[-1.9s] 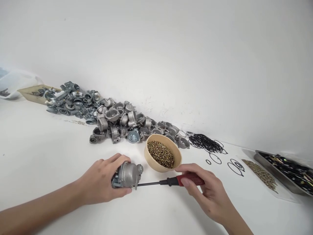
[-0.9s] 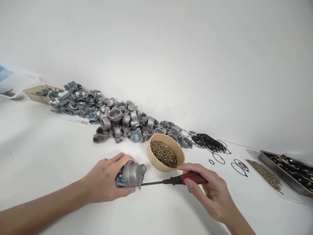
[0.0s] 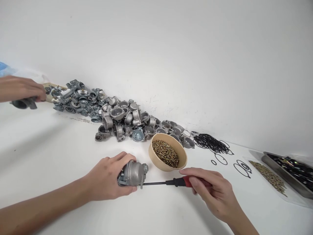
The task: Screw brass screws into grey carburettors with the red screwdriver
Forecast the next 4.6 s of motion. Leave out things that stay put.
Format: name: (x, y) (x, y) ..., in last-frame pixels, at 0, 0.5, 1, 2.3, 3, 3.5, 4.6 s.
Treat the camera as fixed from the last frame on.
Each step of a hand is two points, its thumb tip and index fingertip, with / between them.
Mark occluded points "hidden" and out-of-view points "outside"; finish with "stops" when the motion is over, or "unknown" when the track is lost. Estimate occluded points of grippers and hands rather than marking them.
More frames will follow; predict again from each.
red-handled screwdriver: (179, 182) (179, 181) (178, 180) (178, 181) (176, 176) (176, 178) (180, 149)
assembled grey carburettor: (133, 174) (133, 174) (133, 174) (133, 174) (133, 174) (132, 173) (135, 168)
left hand: (133, 186)/(136, 166) (132, 186)/(136, 166) (133, 186)/(135, 166) (133, 186)/(135, 166) (133, 186)/(135, 166) (132, 185)/(135, 165) (138, 181)/(136, 161)
right hand: (192, 177)/(181, 174) (192, 180)/(180, 169) (194, 176)/(186, 175) (189, 176)/(187, 178) (185, 178)/(183, 176) (184, 178)/(182, 177) (185, 162)/(184, 152)

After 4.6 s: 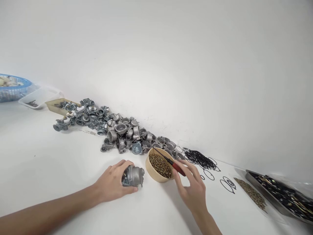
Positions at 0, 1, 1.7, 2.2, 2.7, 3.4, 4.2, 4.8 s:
assembled grey carburettor: (133, 176) (230, 180) (224, 180) stops
grey carburettor body with white float: hidden hidden hidden hidden (100, 131) (94, 130) (148, 203) (144, 194)
left hand: (136, 187)/(134, 170) (128, 198)/(122, 204) (125, 198)/(129, 202) (118, 156)/(120, 157) (104, 135)/(102, 125) (101, 133)/(92, 129) (145, 205)/(146, 192) (141, 201)/(143, 192)
right hand: (173, 172)/(172, 163) (217, 174)/(234, 170) (215, 177)/(228, 176) (218, 167)/(227, 163) (145, 204)/(145, 212) (147, 205)/(146, 212) (150, 229)/(146, 187) (142, 211)/(142, 182)

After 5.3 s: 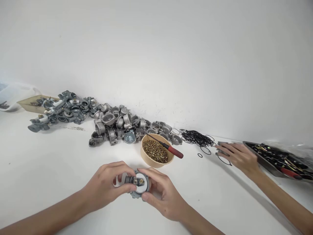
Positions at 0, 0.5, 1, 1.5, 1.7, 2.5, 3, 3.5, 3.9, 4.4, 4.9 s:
silver carburettor bowl cover: hidden hidden hidden (113, 118) (114, 113) (139, 173) (137, 180) (141, 176) (141, 176) (141, 177) (139, 180)
left hand: (134, 184)/(135, 179) (133, 181)/(133, 177) (134, 174)/(133, 167) (117, 119)/(116, 115) (123, 121)/(119, 112) (147, 192)/(137, 151) (137, 200)/(137, 159) (135, 197)/(136, 158) (138, 194)/(141, 155) (135, 187)/(139, 151) unknown
right hand: (142, 196)/(137, 170) (141, 194)/(136, 170) (138, 191)/(136, 168) (142, 193)/(141, 165) (143, 193)/(141, 164) (140, 196)/(134, 176) (144, 220)/(140, 164) (157, 150)/(152, 150) (151, 150)/(155, 152) (151, 153)/(156, 154) (160, 160)/(158, 163)

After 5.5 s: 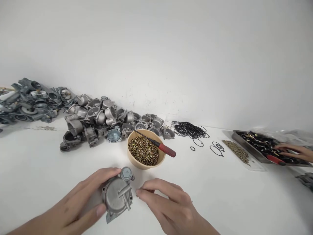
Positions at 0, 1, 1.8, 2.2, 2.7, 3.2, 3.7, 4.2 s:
grey carburettor body with white float: (114, 201) (114, 200) (114, 200) (109, 200) (109, 199) (109, 200) (108, 195) (110, 195)
silver carburettor bowl cover: (118, 194) (118, 194) (118, 194) (117, 192) (117, 190) (116, 190) (115, 187) (118, 187)
brass screw: (136, 191) (130, 201) (130, 200) (129, 199) hidden hidden hidden hidden
left hand: (101, 201)/(110, 170) (102, 213)/(113, 175) (105, 209)/(118, 178) (108, 210)/(118, 182) (112, 211)/(119, 178) (116, 220)/(118, 174) (114, 226)/(114, 170) (116, 228)/(120, 173)
right hand: (149, 194)/(136, 196) (141, 200)/(133, 208) (140, 200)/(130, 207) (136, 198)/(128, 203) (135, 197)/(125, 203) (143, 189)/(133, 190) (138, 142)/(137, 143) (140, 138)/(140, 142)

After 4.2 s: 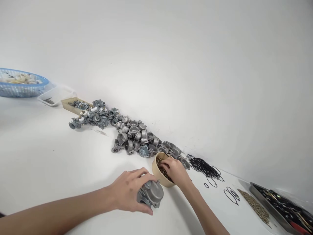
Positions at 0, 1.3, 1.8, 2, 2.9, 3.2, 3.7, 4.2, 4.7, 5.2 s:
grey carburettor body with white float: (148, 195) (148, 197) (148, 196) (148, 196) (149, 197) (150, 197) (153, 200) (152, 203) stops
left hand: (152, 219)/(155, 182) (151, 206)/(152, 185) (154, 208)/(150, 184) (154, 206)/(151, 183) (149, 213)/(156, 174) (145, 210)/(157, 172) (147, 195)/(154, 187) (148, 188)/(146, 191) (145, 185)/(148, 190) (146, 186)/(149, 190)
right hand: (163, 162)/(162, 165) (167, 207)/(162, 213) (164, 206)/(159, 209) (168, 201)/(162, 200) (158, 210)/(157, 185) (158, 209)/(157, 185) (161, 208)/(162, 185) (165, 208)/(163, 192) (167, 196)/(163, 180) (166, 198)/(162, 186)

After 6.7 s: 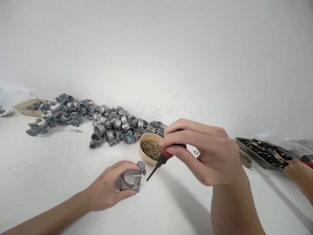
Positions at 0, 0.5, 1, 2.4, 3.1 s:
red-handled screwdriver: (162, 160) (156, 163) (154, 164) (153, 169) (153, 167)
brass screw: (137, 186) (138, 187) (148, 184) stops
right hand: (172, 139)/(165, 148) (158, 147)/(154, 158) (154, 149)/(147, 155) (157, 160)/(140, 152) (152, 163)/(137, 152)

